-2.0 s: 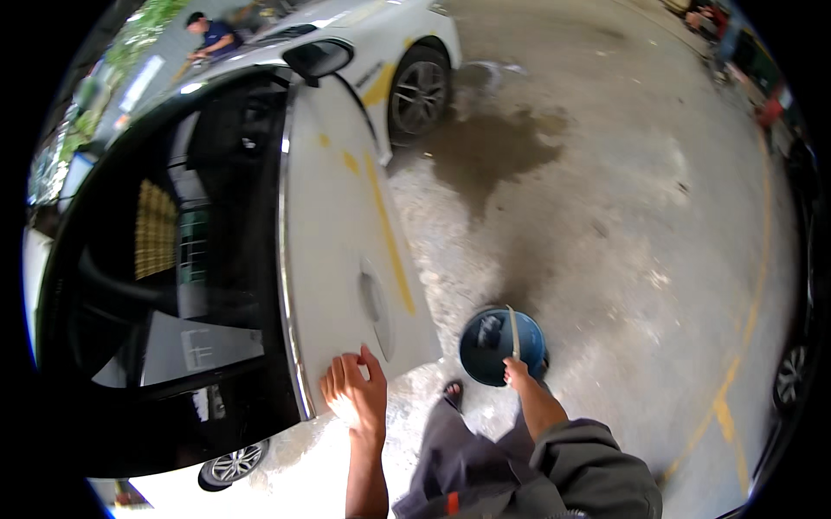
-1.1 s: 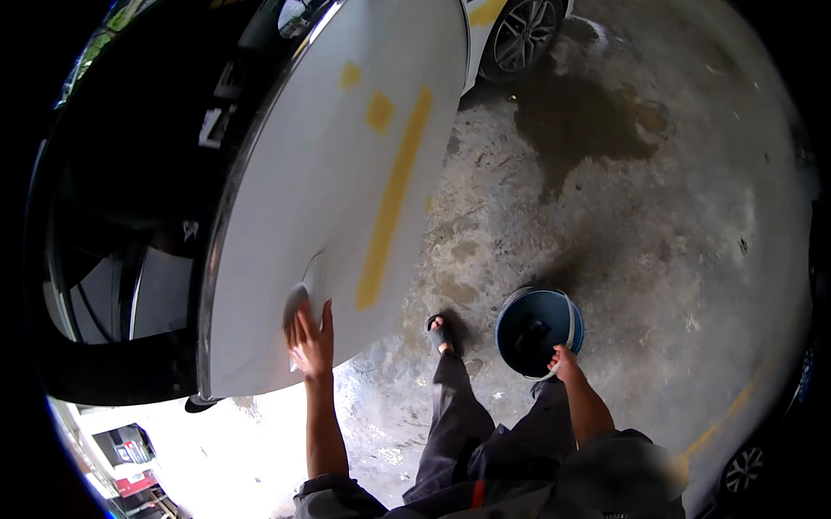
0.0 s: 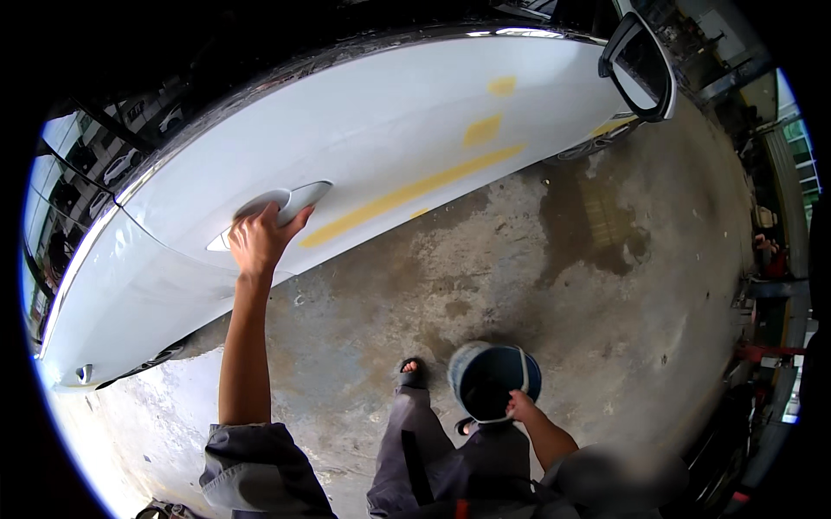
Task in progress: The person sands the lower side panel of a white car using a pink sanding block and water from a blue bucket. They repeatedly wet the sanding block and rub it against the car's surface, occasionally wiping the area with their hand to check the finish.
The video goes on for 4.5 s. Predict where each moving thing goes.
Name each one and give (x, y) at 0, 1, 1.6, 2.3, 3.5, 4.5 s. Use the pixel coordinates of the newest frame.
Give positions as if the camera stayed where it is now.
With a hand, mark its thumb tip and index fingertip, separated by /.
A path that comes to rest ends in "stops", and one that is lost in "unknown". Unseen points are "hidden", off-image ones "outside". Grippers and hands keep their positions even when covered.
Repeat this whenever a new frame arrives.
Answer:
blue bucket: (495, 381) (485, 282) (519, 279) (505, 285) stops
white car front door: (344, 110) (337, 122) (366, 85) (392, 110) (517, 149) (479, 178)
left hand: (304, 214)/(272, 217) (295, 214)/(262, 222) (310, 198)/(275, 213) (373, 300)/(359, 291) (387, 391)/(378, 378) (371, 410)/(362, 405)
right hand: (509, 391)/(514, 397) (511, 287)/(518, 294) (497, 302)/(499, 308) (326, 322)/(337, 304) (447, 424)/(449, 382) (405, 424)/(412, 382)

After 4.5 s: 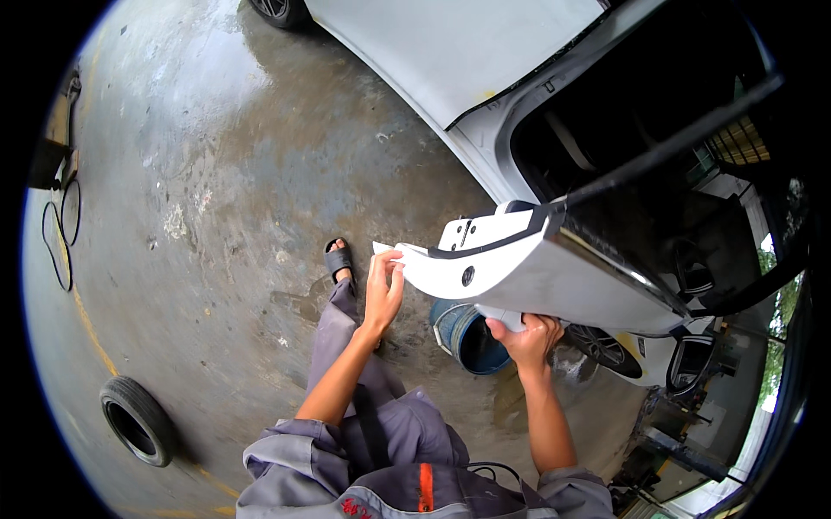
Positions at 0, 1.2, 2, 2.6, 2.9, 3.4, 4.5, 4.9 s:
blue bucket: (470, 339) (470, 339) (470, 339) (479, 340) (471, 329) (479, 304) stops
white car front door: (591, 279) (629, 179) stops
left hand: (399, 269)/(398, 257) (603, 358)/(642, 344) (498, 398)/(516, 389) (480, 314)/(481, 306) (472, 300)/(471, 291) (429, 257)/(430, 248) (366, 155)/(366, 145) (454, 274)/(460, 277)
right hand: (481, 315)/(511, 300) (495, 263)/(497, 253) (569, 391)/(574, 385) (447, 372)/(447, 379) (436, 361)/(439, 367) (495, 330)/(494, 334) (693, 456)/(726, 422) (550, 138)/(603, 112)

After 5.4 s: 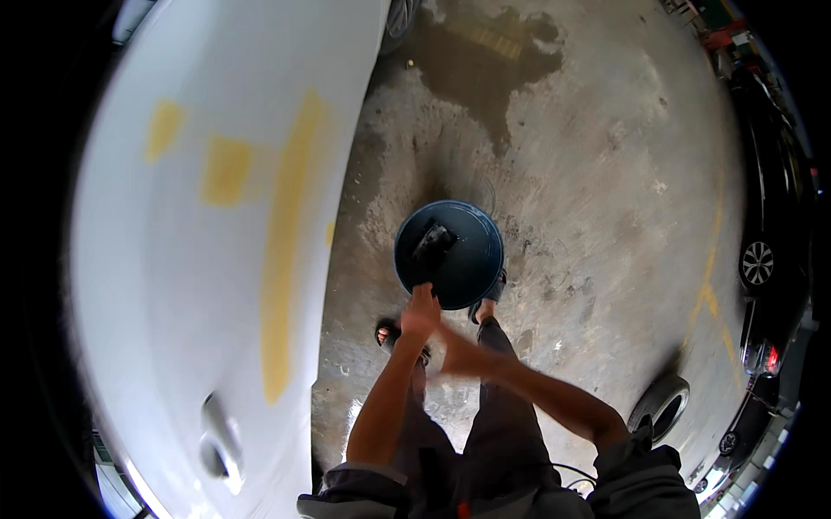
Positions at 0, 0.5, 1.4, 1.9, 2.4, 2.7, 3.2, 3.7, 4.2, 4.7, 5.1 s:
pink sanding block with sandpaper: (434, 245) (440, 255) (448, 236) (446, 242) (445, 251) (448, 249) (457, 253) (224, 108) (200, 61) (167, 149) (183, 100)
left hand: (440, 305)/(433, 288) (447, 260)/(425, 251) (445, 263)/(438, 254) (445, 272)/(440, 263) (439, 269)/(443, 267) (444, 255)/(450, 261) (441, 254)/(434, 257) (113, 223)/(95, 250) (106, 261)/(97, 303) (101, 258)/(93, 302) (100, 258)/(92, 303)
right hand: (422, 371)/(417, 319) (448, 250)/(442, 260) (454, 257)/(454, 237) (445, 262)/(452, 241) (448, 259)/(448, 248) (448, 254)/(446, 257) (459, 250)/(454, 257) (209, 103)/(243, 82) (165, 91)/(210, 55) (143, 150)/(188, 110) (165, 104)/(214, 67)

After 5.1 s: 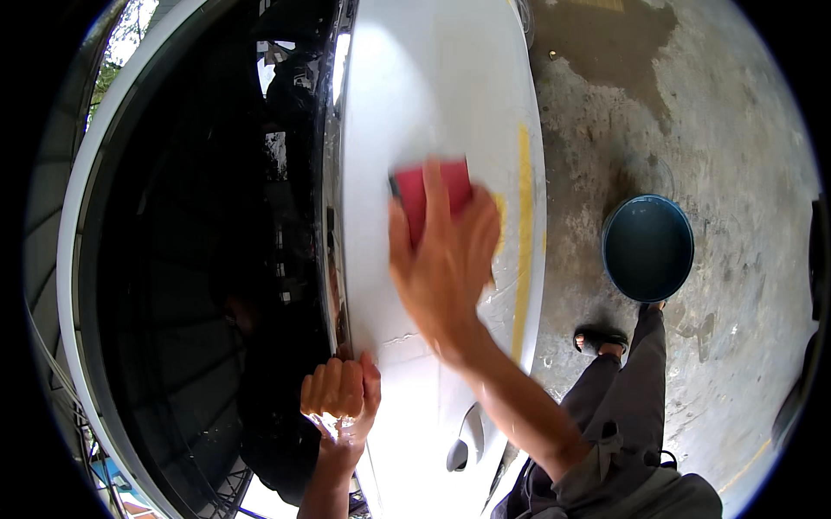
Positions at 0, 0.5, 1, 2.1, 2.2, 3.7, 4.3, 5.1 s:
pink sanding block with sandpaper: (432, 201) (474, 108) (445, 251) (446, 224) (443, 183) (459, 219) (463, 166) (481, 211)
left hand: (364, 350)/(357, 387) (369, 350)/(359, 388) (366, 356)/(357, 394) (364, 356)/(355, 395) (365, 355)/(356, 394) (378, 356)/(364, 389) (380, 360)/(366, 397) (373, 363)/(361, 401)
right hand: (401, 202)/(444, 156) (458, 108)/(501, 78) (409, 258)/(443, 210) (411, 240)/(443, 192) (414, 194)/(447, 150) (425, 233)/(455, 181) (428, 193)/(459, 149) (455, 223)/(489, 185)

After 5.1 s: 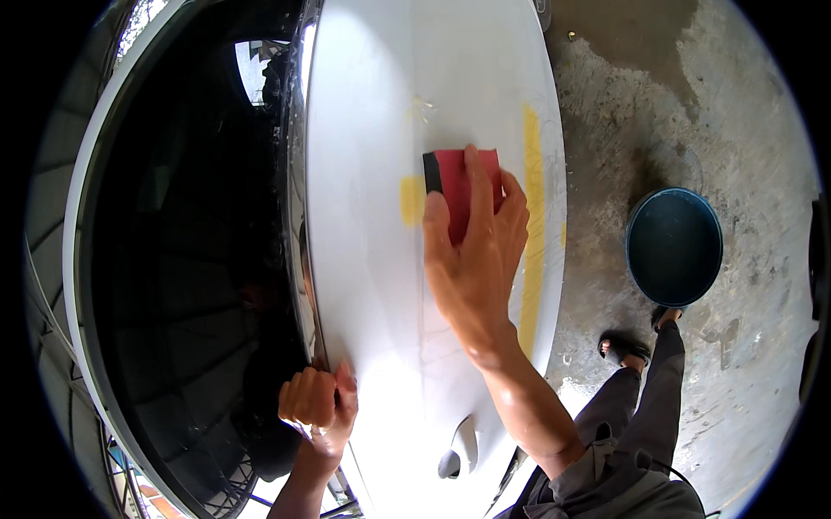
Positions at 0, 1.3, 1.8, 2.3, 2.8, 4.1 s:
pink sanding block with sandpaper: (464, 197) (451, 165) (460, 185) (474, 216) (469, 216) (468, 222)
right hand: (431, 211)/(474, 166) (424, 170)/(459, 132) (424, 177)/(468, 137) (442, 217)/(482, 173) (432, 201)/(460, 160) (432, 205)/(460, 166)

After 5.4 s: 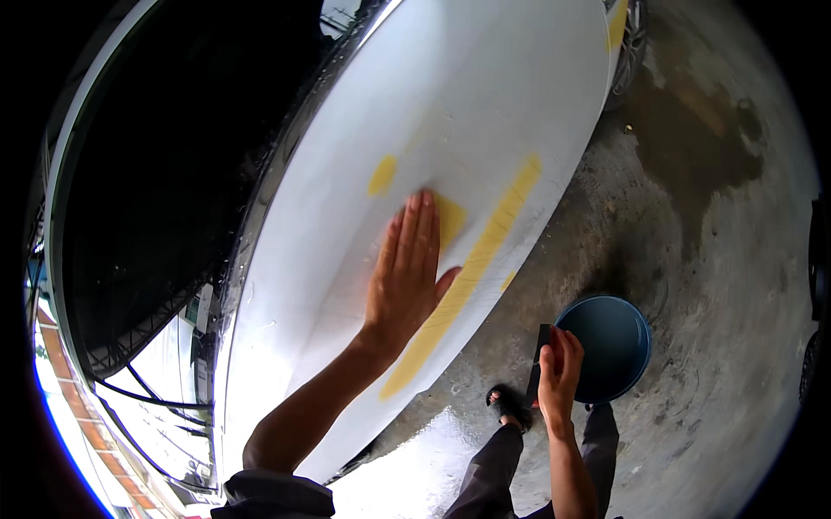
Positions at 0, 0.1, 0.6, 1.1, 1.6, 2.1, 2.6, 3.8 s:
pink sanding block with sandpaper: (545, 361) (552, 359) (557, 374) (559, 377) (567, 378) (600, 371) (588, 374) (380, 240)
left hand: (456, 261)/(425, 202) (447, 254)/(407, 195) (453, 269)/(424, 225) (475, 181)/(437, 119) (431, 254)/(374, 203) (592, 348)/(595, 337) (582, 357)/(579, 355) (279, 336)/(258, 345)
right hand: (545, 350)/(556, 333) (555, 347)/(565, 330) (563, 360)/(571, 346) (564, 362)/(572, 349) (569, 363)/(574, 349) (601, 338)/(595, 335) (597, 348)/(591, 354) (362, 279)/(370, 226)

